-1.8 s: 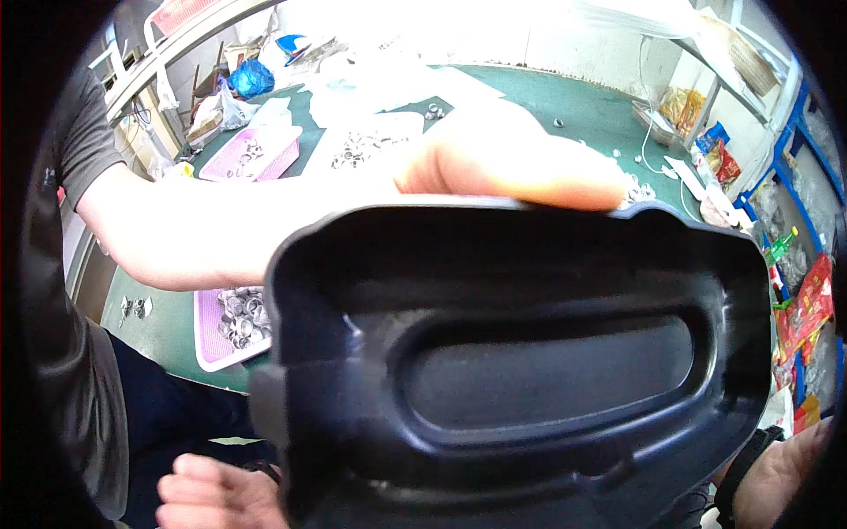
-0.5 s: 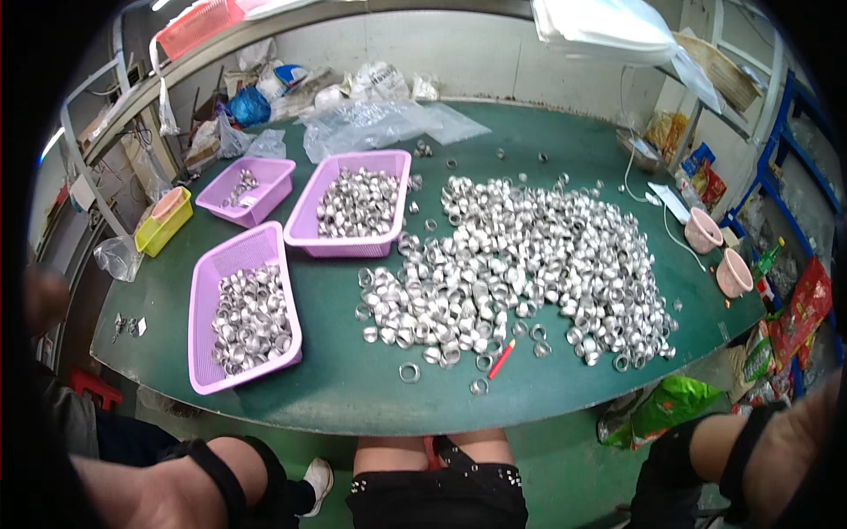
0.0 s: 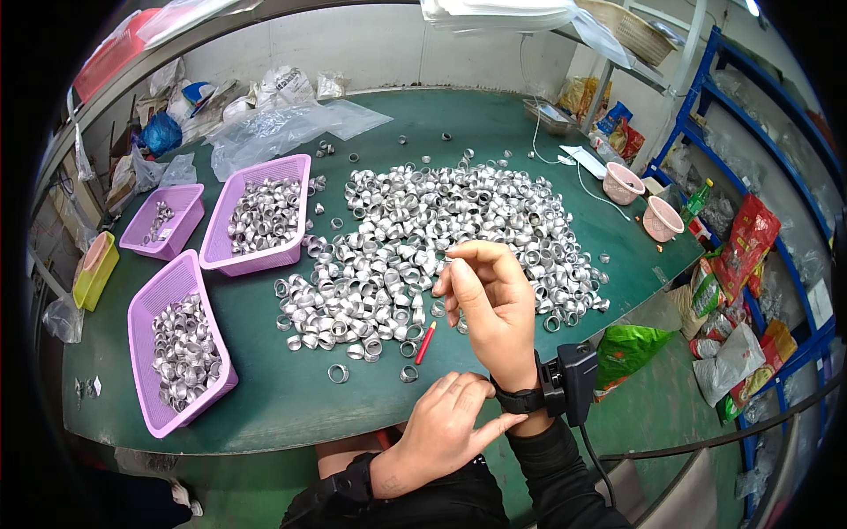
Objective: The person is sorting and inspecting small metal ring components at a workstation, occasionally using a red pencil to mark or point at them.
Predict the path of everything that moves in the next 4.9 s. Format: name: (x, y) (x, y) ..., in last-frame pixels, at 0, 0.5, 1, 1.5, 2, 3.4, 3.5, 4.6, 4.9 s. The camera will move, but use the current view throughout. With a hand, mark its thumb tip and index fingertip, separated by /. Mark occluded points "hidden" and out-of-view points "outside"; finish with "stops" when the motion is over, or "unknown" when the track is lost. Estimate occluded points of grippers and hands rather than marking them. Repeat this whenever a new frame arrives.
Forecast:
left hand: (516, 422)/(489, 395) (498, 383)/(493, 366) (504, 450)/(491, 440) (498, 407)/(492, 376) (499, 397)/(486, 383) (523, 418)/(487, 394) (533, 401)/(497, 390) (491, 394)/(489, 383) (497, 390)/(494, 363)
right hand: (455, 269)/(449, 250) (515, 254)/(503, 247) (486, 247)/(485, 239) (473, 246)/(467, 240) (485, 238)/(472, 236) (392, 264)/(414, 275) (401, 261)/(424, 272) (440, 240)/(429, 278) (428, 243)/(416, 288)

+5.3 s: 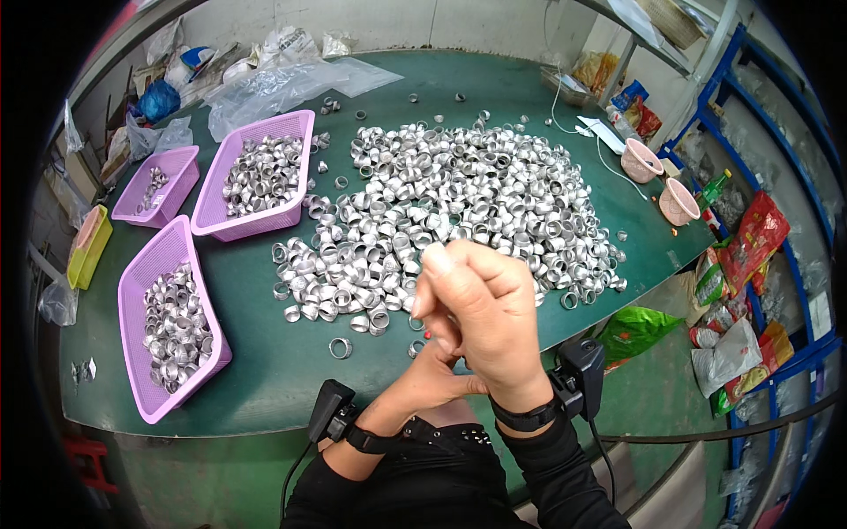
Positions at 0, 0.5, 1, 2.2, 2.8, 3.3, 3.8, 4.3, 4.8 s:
red pencil: (429, 333) (429, 333) (415, 291) (417, 291) (421, 269) (566, 414) (407, 289) (394, 291) (398, 305)
silver metal ring: (340, 348) (340, 348) (340, 348) (342, 355) (348, 351) (345, 344) (317, 361) stops
silver metal ring: (416, 349) (416, 349) (416, 349) (416, 349) (416, 349) (416, 349) (416, 349) (370, 376) (367, 379)
silver metal ring: (417, 322) (417, 322) (417, 322) (414, 323) (417, 325) (417, 325) (417, 325) (424, 335) (429, 339)
left hand: (486, 378)/(483, 353) (395, 425)/(386, 418) (418, 369)/(405, 353) (350, 374)/(340, 351) (358, 374)/(353, 341) (351, 372)/(348, 352) (368, 391)/(363, 372) (378, 395)/(369, 382) (395, 387)/(387, 379)
right hand: (432, 258)/(421, 314) (430, 325)/(445, 329) (452, 326)/(444, 308) (428, 344)/(425, 334) (452, 327)/(461, 322) (599, 355)/(604, 326) (499, 317)/(467, 316) (430, 351)/(423, 336) (442, 351)/(441, 336)

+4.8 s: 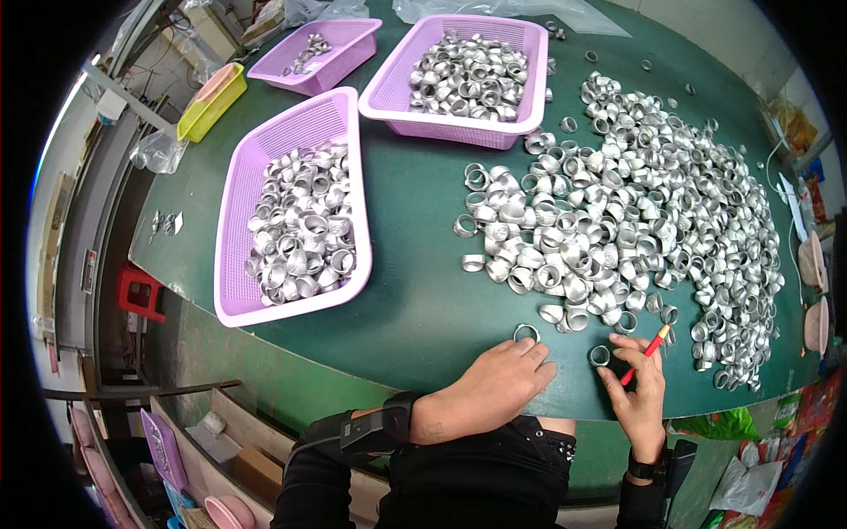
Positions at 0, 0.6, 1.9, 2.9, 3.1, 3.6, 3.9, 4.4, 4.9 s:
red pencil: (646, 354) (633, 353) (624, 369) (635, 390) (618, 381) (621, 362) (627, 362) (628, 383) (637, 383)
silver metal ring: (523, 371) (516, 373) (549, 372) (554, 389) (558, 398) (537, 374) (533, 372) (555, 381) (555, 392)
silver metal ring: (600, 354) (594, 357) (581, 372) (586, 370) (586, 370) (586, 370) (586, 370) (576, 397) (590, 390)
left hand: (542, 389)/(538, 377) (520, 388)/(513, 363) (530, 390)/(547, 351) (537, 411)/(547, 370) (548, 416)/(562, 380) (529, 389)/(537, 362) (525, 387)/(536, 361) (541, 395)/(555, 360) (541, 406)/(558, 370)
right hand: (604, 372)/(615, 360) (579, 360)/(603, 356) (574, 392)/(597, 372) (573, 410)/(605, 391) (555, 421)/(589, 390) (584, 385)/(599, 366) (578, 386)/(596, 365) (571, 418)/(603, 388) (585, 413)/(616, 382)

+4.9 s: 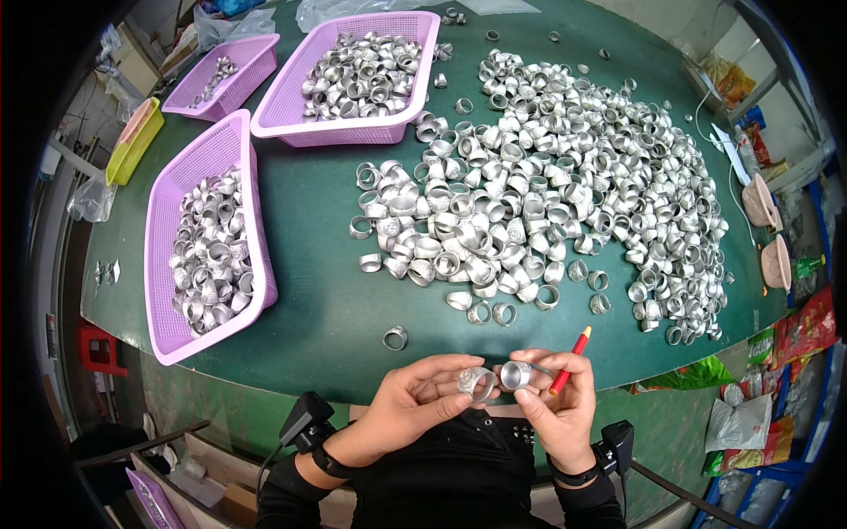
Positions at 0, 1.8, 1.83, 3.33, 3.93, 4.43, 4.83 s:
red pencil: (570, 360) (572, 315) (582, 313) (563, 302) (551, 315) stops
silver metal ring: (476, 384) (465, 359) (462, 364) (454, 358) stops
silver metal ring: (515, 376) (515, 351) (519, 351) (496, 356) stops
left hand: (467, 400)/(481, 359) (476, 355)/(472, 336) (472, 357)/(468, 337) (365, 331)/(360, 316) stops
right hand: (518, 399)/(546, 362) (525, 348)/(535, 338) (530, 345)/(540, 335) (547, 318)/(539, 316) (544, 324)/(536, 343) (543, 325)/(536, 345) (535, 328)/(530, 348)

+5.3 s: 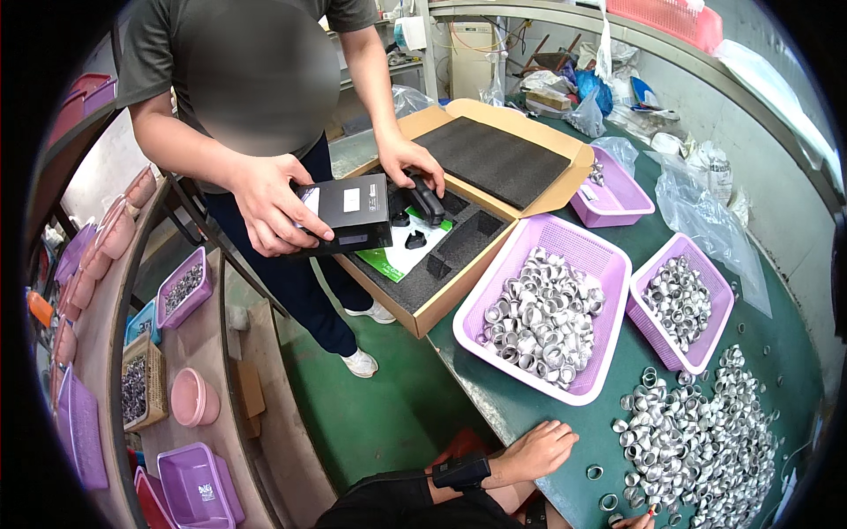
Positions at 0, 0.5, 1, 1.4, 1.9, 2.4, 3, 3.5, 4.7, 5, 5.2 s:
red pencil: (648, 516) (637, 524) outside outside outside (612, 515) (613, 509) outside (627, 514) (634, 523) outside
silver metal ring: (594, 472) (594, 472) (594, 472) (594, 472) (594, 472) (593, 475) (595, 481) (617, 502) (598, 489) (615, 493) (625, 503)
silver metal ring: (609, 503) (609, 503) (609, 503) (609, 503) (609, 503) (609, 497) (608, 496) (619, 511) (610, 495) (623, 505) (627, 516)
left hand: (567, 448)/(573, 438) (567, 447)/(572, 438) (581, 493)/(595, 474) (475, 496)/(471, 484) outside/(337, 528) (578, 481)/(591, 463) (575, 490)/(591, 476) (590, 514)/(609, 495) (587, 500)/(600, 476) (595, 500)/(610, 483) (606, 499)/(618, 490)
right hand: (645, 513)/(626, 523) (634, 509)/(635, 506) (642, 524)/(641, 517) outside outside (586, 511)/(606, 505) (586, 509)/(608, 501) (589, 524)/(618, 521) (593, 508)/(619, 499) (608, 522)/(634, 507) (613, 528)/(630, 514)

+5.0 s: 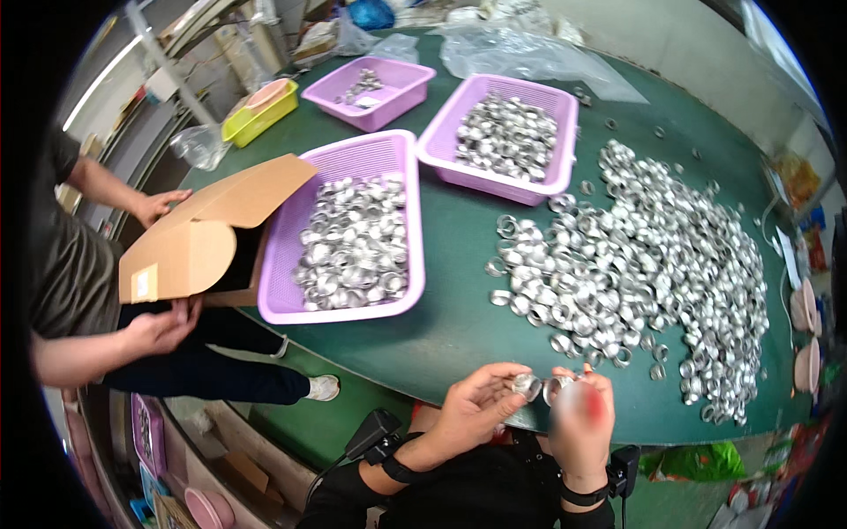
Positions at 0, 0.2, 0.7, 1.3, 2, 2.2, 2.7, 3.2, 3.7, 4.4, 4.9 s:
red pencil: (593, 401) (599, 408) (603, 412) (580, 411) (607, 396) (616, 399) (593, 397) (601, 364) (581, 363) (589, 369) (588, 368)
silver metal ring: (525, 386) (561, 388) (558, 391) (540, 371) (486, 370) (495, 362) (489, 362) hidden hidden hidden hidden
silver metal ring: (556, 390) (574, 399) (568, 401) (546, 395) stops
left hand: (519, 399)/(527, 371) (530, 392)/(548, 371) (530, 413)/(541, 377) (511, 379)/(514, 383) (504, 376)/(505, 348) (509, 364)/(508, 339) (502, 365)/(503, 337) (534, 354)/(549, 319) (527, 346)/(536, 332) (543, 375)/(545, 358) (548, 370)/(556, 355)
right hand: (556, 415)/(582, 381) (568, 419)/(582, 391) (552, 421)/(580, 396) (541, 416)/(556, 406) (586, 390)/(588, 380) (599, 390)/(603, 380) (571, 395)/(576, 381) (590, 356)/(593, 344) (564, 374)/(564, 359) (563, 383)/(576, 366) (566, 386)/(575, 365)

